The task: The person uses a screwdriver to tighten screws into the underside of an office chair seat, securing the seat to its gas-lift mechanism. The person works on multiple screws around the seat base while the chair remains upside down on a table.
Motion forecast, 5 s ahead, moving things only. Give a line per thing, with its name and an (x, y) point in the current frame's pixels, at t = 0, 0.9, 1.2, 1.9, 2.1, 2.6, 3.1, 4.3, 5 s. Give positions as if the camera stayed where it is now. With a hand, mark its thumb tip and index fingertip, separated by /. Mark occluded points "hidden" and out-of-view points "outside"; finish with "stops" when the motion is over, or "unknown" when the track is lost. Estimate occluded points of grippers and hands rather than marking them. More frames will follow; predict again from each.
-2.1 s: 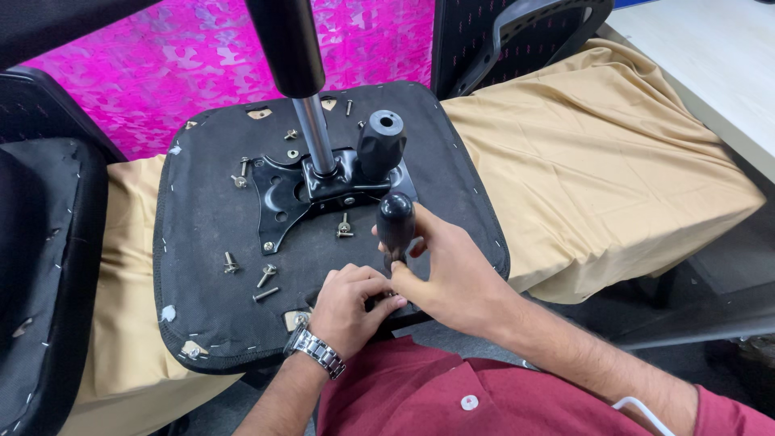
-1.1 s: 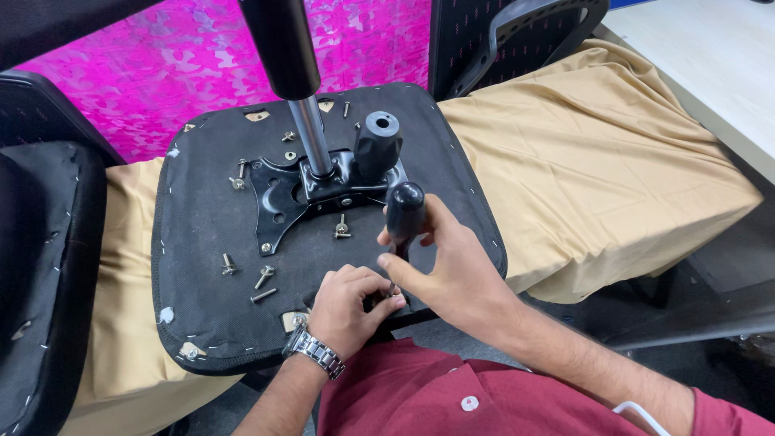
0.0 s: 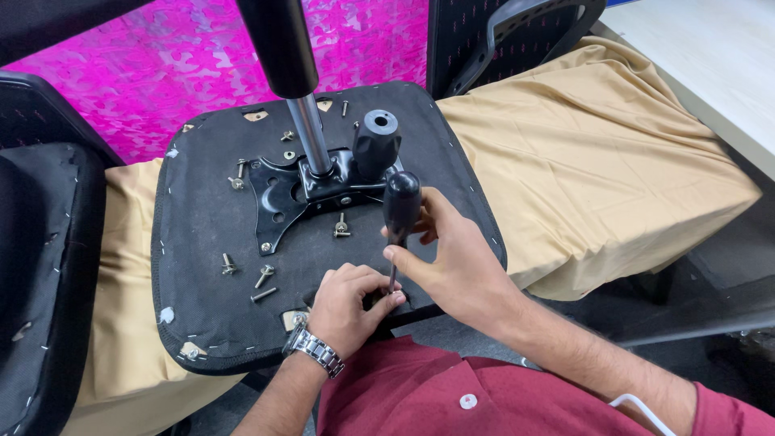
black-handled screwdriver: (400, 213) (405, 213) (410, 216) (402, 216) (400, 222) (398, 210) (407, 214) (411, 217) (417, 217)
right hand: (387, 250)/(395, 211) (389, 254)/(383, 204) (391, 263)/(400, 230) (383, 257)/(389, 225) (385, 262)/(390, 230) (388, 249)/(389, 213) (389, 252)/(389, 209) (387, 262)/(395, 222) (392, 263)/(403, 219)

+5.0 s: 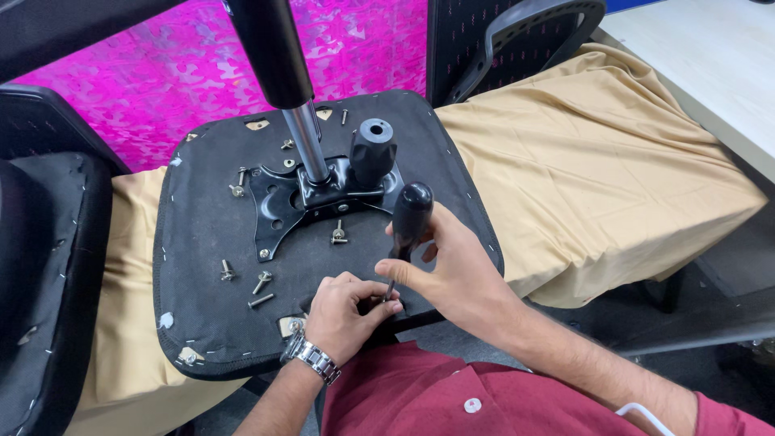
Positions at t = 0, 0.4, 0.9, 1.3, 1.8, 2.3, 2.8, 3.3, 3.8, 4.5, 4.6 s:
black-handled screwdriver: (409, 223) (408, 225) (403, 225) (407, 228) (397, 223) (393, 223) (388, 231) (382, 240) (385, 241) (387, 232) (382, 235)
right hand: (384, 269)/(395, 225) (380, 271)/(391, 224) (384, 270)/(383, 221) (390, 265)/(388, 223) (386, 264)/(396, 213) (380, 264)/(384, 231) (376, 272)/(376, 241) (378, 281)/(374, 246) (376, 280)/(376, 255) (377, 274)/(375, 241) (377, 272)/(375, 240)

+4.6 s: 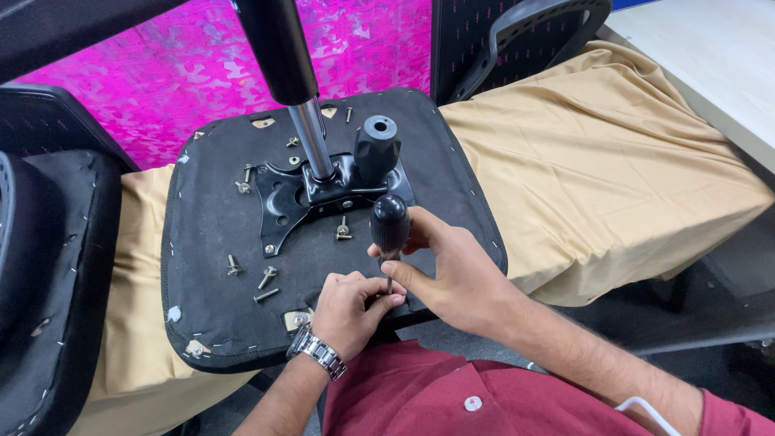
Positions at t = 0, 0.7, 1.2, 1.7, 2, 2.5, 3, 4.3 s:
black-handled screwdriver: (389, 230) (403, 222) (395, 213) (397, 216) (390, 214) (407, 208) (408, 212) (404, 217)
right hand: (383, 267)/(382, 236) (386, 265)/(390, 231) (388, 252)/(382, 211) (375, 262)/(377, 217) (386, 258)/(375, 213) (385, 250)/(385, 205) (383, 257)/(394, 215) (378, 263)/(393, 226)

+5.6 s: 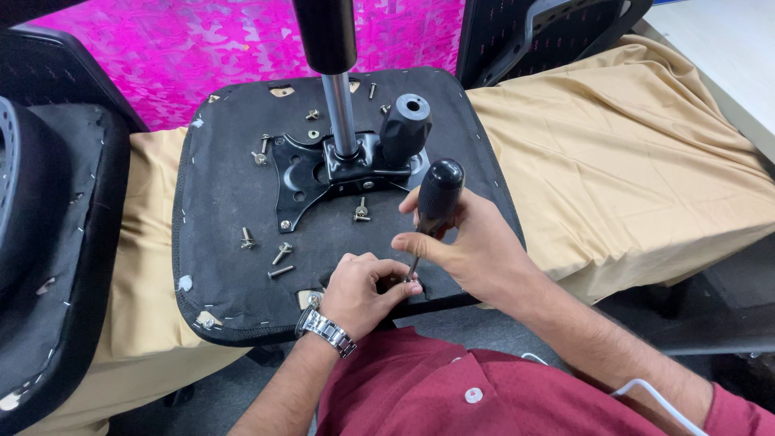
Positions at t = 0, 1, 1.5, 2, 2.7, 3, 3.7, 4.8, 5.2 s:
black-handled screwdriver: (437, 201) (419, 192) (442, 184) (424, 190) (412, 193) (429, 199) (419, 193) (448, 207) (436, 200)
right hand: (397, 246)/(410, 214) (405, 235)/(407, 199) (415, 220)/(417, 173) (406, 231)/(403, 185) (401, 231)/(407, 189) (395, 239)/(408, 198) (410, 235)/(402, 184) (418, 242)/(424, 204) (415, 239)/(424, 172)

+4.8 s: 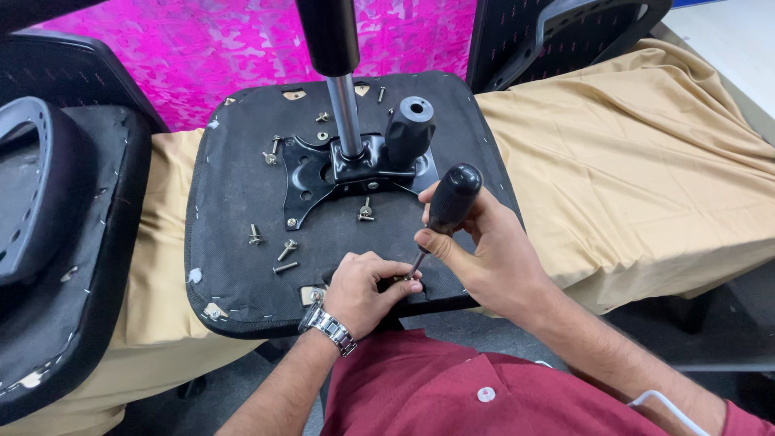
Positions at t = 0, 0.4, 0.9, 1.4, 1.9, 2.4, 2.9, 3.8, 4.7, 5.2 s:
black-handled screwdriver: (449, 207) (437, 200) (431, 207) (433, 198) (431, 191) (421, 196) (430, 203) (420, 205) (418, 201) (425, 196)
right hand: (419, 240)/(426, 203) (416, 237)/(426, 172) (403, 246)/(411, 208) (408, 238)/(415, 171) (405, 227)/(411, 172) (408, 234)/(403, 184) (398, 243)/(406, 203) (400, 245)/(404, 202) (399, 242)/(405, 204) (407, 235)/(409, 184)

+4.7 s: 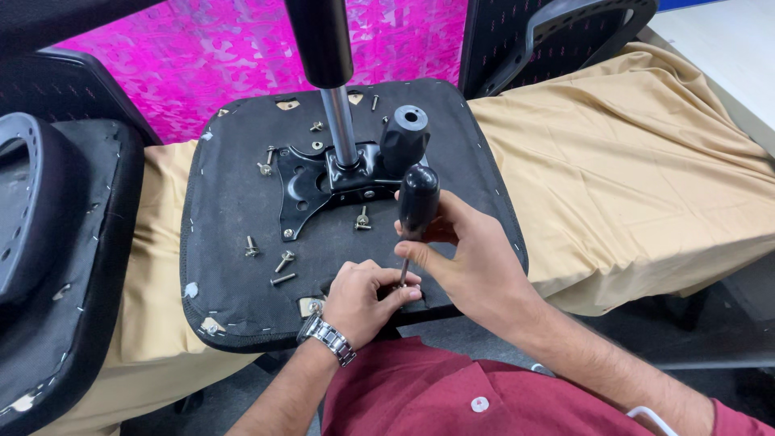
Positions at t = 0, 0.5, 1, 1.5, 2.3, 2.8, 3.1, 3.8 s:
black-handled screwdriver: (417, 208) (424, 204) (410, 209) (415, 215) (404, 218) (406, 216) (403, 215) (396, 222)
left hand: (418, 294)/(414, 283) (417, 287)/(418, 280) (416, 291)/(406, 282) (418, 289)/(407, 280) (422, 299)/(403, 289) (421, 294)/(408, 281) (421, 294)/(403, 283) (420, 294)/(399, 287)
right hand: (399, 251)/(404, 212) (407, 243)/(407, 192) (397, 252)/(406, 201) (392, 257)/(402, 226) (385, 262)/(389, 231) (390, 257)/(399, 225) (390, 257)/(397, 224) (393, 262)/(398, 233)

